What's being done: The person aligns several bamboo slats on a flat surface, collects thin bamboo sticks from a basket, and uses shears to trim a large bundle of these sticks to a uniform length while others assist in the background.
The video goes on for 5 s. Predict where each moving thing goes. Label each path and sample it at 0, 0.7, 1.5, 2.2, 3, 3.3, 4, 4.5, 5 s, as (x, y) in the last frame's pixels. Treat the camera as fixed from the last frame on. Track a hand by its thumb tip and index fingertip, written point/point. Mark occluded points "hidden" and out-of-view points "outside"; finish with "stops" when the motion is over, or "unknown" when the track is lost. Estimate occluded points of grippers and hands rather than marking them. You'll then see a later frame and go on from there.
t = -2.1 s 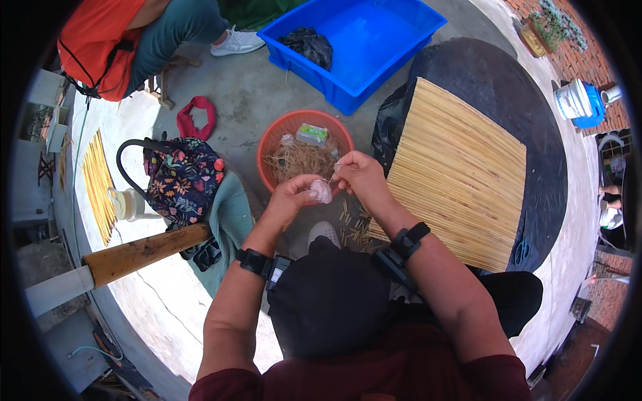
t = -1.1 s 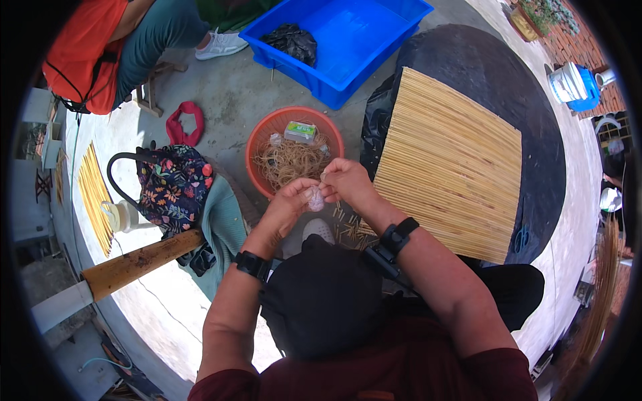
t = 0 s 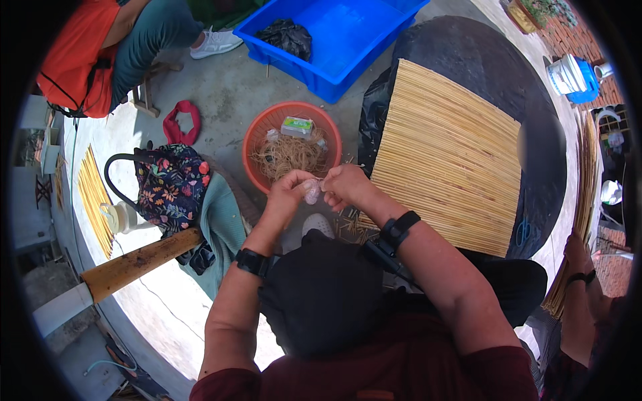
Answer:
square bamboo slat mat: (447, 160) (447, 160) (447, 160) (450, 148) (449, 32) (426, 45) (419, 27) (414, 29) (413, 17)
left hand: (307, 181)/(310, 177) (262, 156)/(263, 148) (429, 150)/(420, 125) (369, 173)/(367, 173) (418, 160)/(382, 110) (421, 217)/(385, 155) (445, 229)/(399, 167) (423, 230)/(383, 172) (418, 235)/(375, 175)
right hand: (322, 187)/(324, 188) (423, 270)/(424, 253) (513, 310)/(514, 290) (511, 229)/(516, 226) (522, 202)/(490, 181) (493, 172)/(474, 150) (493, 174)/(475, 143) (484, 177)/(475, 146) (477, 174)/(462, 143)

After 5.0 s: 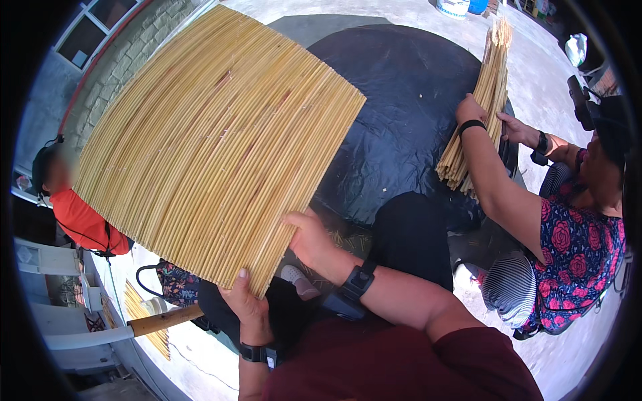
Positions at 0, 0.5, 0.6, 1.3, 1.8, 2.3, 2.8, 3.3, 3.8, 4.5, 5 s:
square bamboo slat mat: (216, 145) (145, 170) (159, 185) (208, 202) (205, 265) (208, 278) (171, 261) stops
bundle of thin bamboo sticks: (483, 110) (483, 110) (483, 110) (483, 110) (483, 110) (483, 110) (483, 110) (483, 110) (483, 110) (452, 111) (441, 102)
left hand: (246, 269)/(225, 251) (140, 256)/(145, 244) (156, 266)/(158, 256) (228, 282)/(232, 258) (226, 303)/(237, 280) (242, 346)/(254, 349) (149, 308)/(163, 305) (327, 215)/(330, 203) (337, 213)/(343, 194) (388, 157)/(399, 134) (362, 104)/(372, 81)
right hand: (284, 213)/(277, 196) (275, 250)/(270, 251) (283, 246)/(278, 247) (226, 291)/(214, 235) (217, 319)/(191, 298) (256, 344)/(232, 324) (279, 294)/(263, 282) (420, 290)/(418, 288) (437, 265)/(436, 261) (436, 209)/(444, 177) (448, 208)/(444, 199)

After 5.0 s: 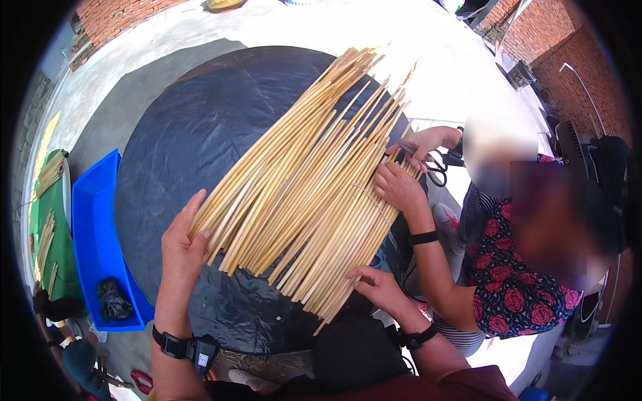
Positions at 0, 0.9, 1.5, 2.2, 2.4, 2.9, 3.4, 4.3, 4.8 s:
blue-handled scissors: (376, 247) (376, 247) (376, 247) (376, 247) (376, 247) (376, 247) (376, 247) (376, 247) (378, 265)
bundle of thin bamboo sticks: (306, 190) (269, 178) (260, 177) (266, 179) (264, 178) (274, 187) (272, 193) (282, 207) (263, 227)
left hand: (206, 235)/(203, 196) (186, 185)/(186, 171) (181, 158)/(168, 134) (166, 146)/(157, 127) (213, 159)/(208, 140) (234, 161)/(216, 137) (300, 273)/(286, 235) (300, 312)/(294, 286) (246, 321)/(250, 302)
right hand: (361, 288)/(352, 278) (348, 299)/(338, 291) (352, 304)/(342, 303) (350, 295)/(344, 299) (352, 294)/(345, 298) (347, 293)/(340, 295) (371, 270)/(368, 261) (368, 269)/(367, 257) (372, 274)/(384, 257)

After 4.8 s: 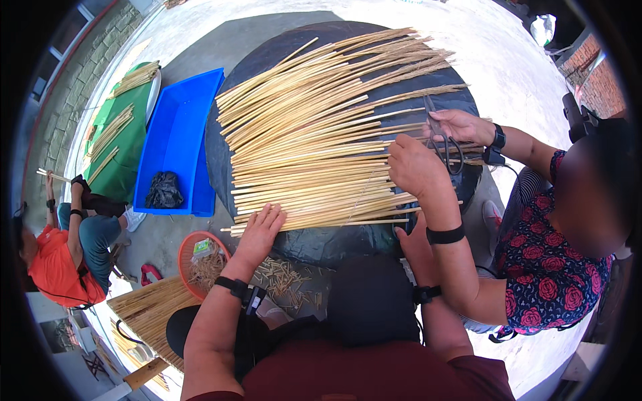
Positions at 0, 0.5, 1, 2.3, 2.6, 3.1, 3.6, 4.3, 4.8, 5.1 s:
blue-handled scissors: (410, 216) (406, 235) (417, 260) hidden hidden hidden (421, 271) (428, 286) (418, 296) (432, 313)
bundle of thin bamboo sticks: (321, 140) (315, 147) (325, 145) hidden hidden hidden hidden (339, 145) (326, 142) (326, 142)
left hand: (272, 231)/(284, 215) (326, 257)/(313, 222) (361, 253)/(364, 220) unknown
right hand: (402, 229)/(417, 216) (407, 251)/(421, 223) (410, 256)/(418, 258) (407, 252)/(405, 247) (403, 257)/(406, 255) (404, 256)/(410, 252) (408, 261)/(409, 254) (420, 288)/(425, 293) (412, 301)/(418, 300) (426, 317)/(429, 313)

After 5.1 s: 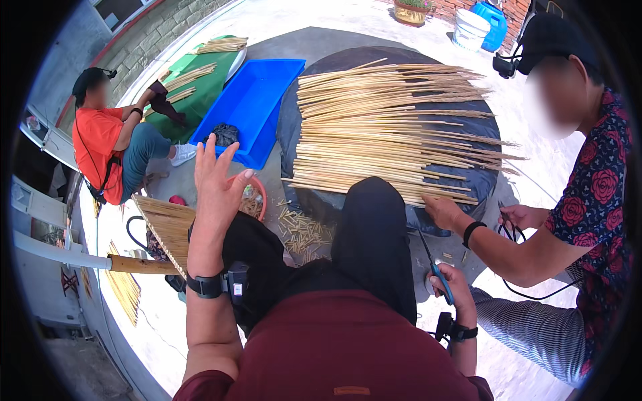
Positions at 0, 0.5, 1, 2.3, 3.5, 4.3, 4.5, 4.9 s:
blue-handled scissors: (436, 273) (396, 270) (308, 228) (288, 213) (332, 254) (338, 258) stops
left hand: (248, 176)/(238, 147) (283, 180)/(272, 156) (285, 173)/(284, 170) (295, 187)/(292, 191) (283, 173)/(278, 167) (326, 206)/(332, 182) stops
right hand: (430, 281)/(432, 280) (388, 293)/(387, 271) (293, 216)/(297, 231) (278, 206)/(280, 218) (320, 258)/(332, 264) (327, 263)/(339, 268) (331, 261)/(341, 267) (333, 261)/(340, 265)

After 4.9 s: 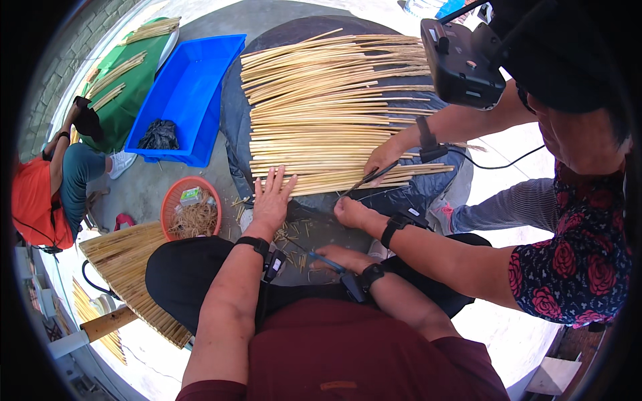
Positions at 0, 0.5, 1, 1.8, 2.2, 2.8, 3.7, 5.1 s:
blue-handled scissors: (318, 258) (318, 257) (334, 244) (366, 210) (361, 211) (318, 225) (342, 197) (350, 215)
left hand: (288, 199)/(295, 177) (288, 199)/(295, 177) (315, 206)/(322, 205) (344, 205)/(346, 205) (342, 208)/(344, 208) (328, 204)/(330, 203) (308, 97)/(294, 81) (281, 54)/(281, 41)
right hand: (313, 265)/(320, 267) (314, 266)/(321, 267) (337, 252)/(352, 242) (370, 210)/(377, 206) (365, 212)/(372, 208) (312, 237)/(331, 228) (335, 203)/(334, 209) (345, 216)/(340, 220)

